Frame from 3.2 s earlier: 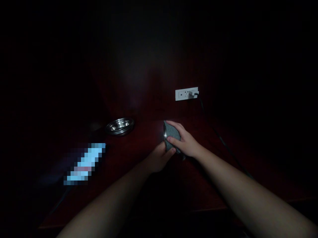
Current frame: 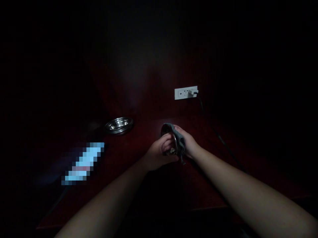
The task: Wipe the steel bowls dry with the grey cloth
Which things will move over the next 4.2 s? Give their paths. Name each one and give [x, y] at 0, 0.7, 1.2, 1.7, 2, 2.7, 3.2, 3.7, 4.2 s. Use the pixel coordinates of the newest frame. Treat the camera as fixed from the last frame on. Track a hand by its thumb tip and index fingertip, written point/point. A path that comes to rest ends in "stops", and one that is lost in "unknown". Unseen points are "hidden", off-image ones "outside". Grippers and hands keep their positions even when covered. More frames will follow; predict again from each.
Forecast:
small steel bowl: [169, 143] [165, 142] [164, 139] [163, 139] [164, 137] [162, 142] [163, 139] [166, 140] [166, 140]
grey cloth: [179, 140] [171, 141] [169, 141] [167, 140] [171, 138] [169, 140] [169, 139] [172, 140] [172, 139]
left hand: [179, 161]/[181, 138] [168, 138]/[172, 136] [165, 138]/[168, 131] [163, 135]/[166, 128] [166, 137]/[172, 132] [156, 130]/[171, 132] [158, 131]/[173, 132] [163, 133]/[174, 134] [165, 135]/[174, 135]
right hand: [174, 126]/[167, 129] [165, 147]/[162, 128] [169, 135]/[166, 121] [164, 147]/[160, 128] [166, 140]/[163, 125] [164, 146]/[160, 129] [164, 143]/[162, 126] [171, 133]/[163, 124] [167, 140]/[164, 124]

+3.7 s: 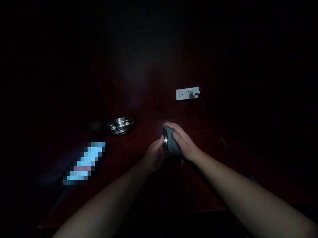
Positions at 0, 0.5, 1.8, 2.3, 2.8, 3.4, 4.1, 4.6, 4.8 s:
small steel bowl: [167, 141] [167, 141] [162, 141] [162, 142] [163, 140] [169, 137] [159, 143] stops
left hand: [164, 134]/[175, 135] [166, 136]/[175, 136] [166, 141]/[168, 134] [159, 132]/[170, 132] [158, 131]/[169, 131] [163, 134]/[173, 133] [148, 129]/[169, 130] [150, 130]/[170, 132] [152, 131]/[169, 132]
right hand: [172, 134]/[165, 125] [168, 141]/[165, 125] [166, 158]/[161, 129] [164, 153]/[162, 128] [165, 150]/[165, 125] [168, 139]/[170, 122] [161, 153]/[160, 128] [161, 156]/[159, 130] [163, 152]/[160, 129]

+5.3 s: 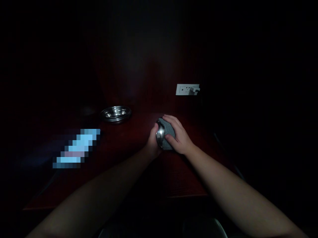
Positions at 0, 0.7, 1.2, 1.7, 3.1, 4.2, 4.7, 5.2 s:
small steel bowl: [161, 134] [161, 135] [161, 132] [151, 127] [154, 128] [157, 129] [155, 130] [154, 129]
grey cloth: [168, 133] [167, 133] [166, 131] [156, 125] [164, 130] [163, 130] [164, 129] [161, 127]
left hand: [156, 123]/[168, 124] [158, 123]/[168, 123] [157, 122]/[167, 122] [147, 119]/[156, 118] [146, 118]/[160, 119] [152, 121]/[163, 122] [147, 120]/[162, 120] [150, 121]/[161, 121]
right hand: [164, 137]/[163, 118] [164, 137]/[162, 119] [162, 134]/[162, 116] [151, 123]/[153, 112] [162, 121]/[160, 115] [161, 124]/[160, 114] [164, 123]/[161, 115] [155, 129]/[160, 114]

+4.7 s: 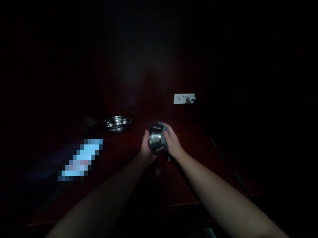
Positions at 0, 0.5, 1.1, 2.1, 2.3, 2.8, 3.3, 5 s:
grey cloth: [164, 138] [162, 135] [164, 138] [166, 140] [170, 141] [163, 137] [158, 142] [159, 142]
left hand: [148, 129]/[162, 129] [151, 130]/[162, 130] [152, 132]/[163, 134] [163, 140]/[161, 125] [169, 146]/[164, 126] [153, 133]/[160, 128] [152, 133]/[159, 127] [148, 130]/[162, 129]
right hand: [164, 132]/[161, 124] [156, 138]/[160, 123] [166, 128]/[160, 125] [166, 126]/[161, 125] [169, 125]/[160, 130] [161, 134]/[161, 123] [161, 134]/[155, 124] [156, 139]/[157, 122]

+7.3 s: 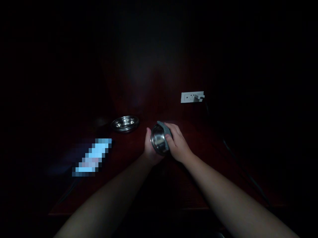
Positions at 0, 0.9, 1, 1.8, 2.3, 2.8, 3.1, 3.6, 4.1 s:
small steel bowl: [160, 139] [159, 139] [160, 138] [163, 138] [161, 136] [157, 129] [163, 128] [165, 127] [164, 130]
grey cloth: [167, 133] [164, 135] [166, 134] [168, 133] [168, 132] [166, 130] [173, 126] [172, 132] [168, 135]
left hand: [150, 128]/[167, 128] [150, 127]/[166, 127] [152, 128]/[167, 127] [158, 131]/[160, 128] [150, 128]/[155, 129] [148, 130]/[152, 125] [156, 128]/[163, 124] [176, 147]/[174, 131] [169, 135]/[169, 130]
right hand: [166, 135]/[164, 124] [161, 141]/[159, 126] [164, 137]/[163, 124] [166, 135]/[167, 124] [165, 134]/[167, 122] [164, 136]/[170, 120] [170, 131]/[175, 118] [172, 127]/[172, 121] [170, 128]/[171, 121]

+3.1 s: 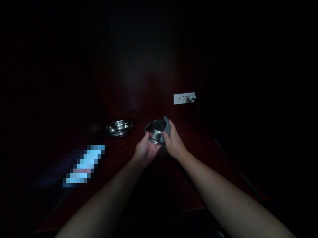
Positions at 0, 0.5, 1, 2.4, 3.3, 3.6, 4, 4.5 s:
small steel bowl: [157, 131] [159, 130] [158, 132] [159, 139] [157, 139] [156, 138] [157, 142] [159, 139]
grey cloth: [166, 128] [165, 134] [162, 137] [162, 136] [165, 140] [161, 137] [160, 139] [167, 142]
left hand: [150, 131]/[157, 127] [169, 148]/[168, 133] [162, 138]/[163, 132] [155, 131]/[161, 137] [149, 133]/[157, 139] unknown
right hand: [163, 133]/[168, 119] [166, 129]/[165, 123] [163, 130]/[165, 123] [165, 133]/[161, 126] [168, 134]/[165, 129] [164, 136]/[162, 127] [163, 138]/[159, 129] [168, 132]/[163, 128]

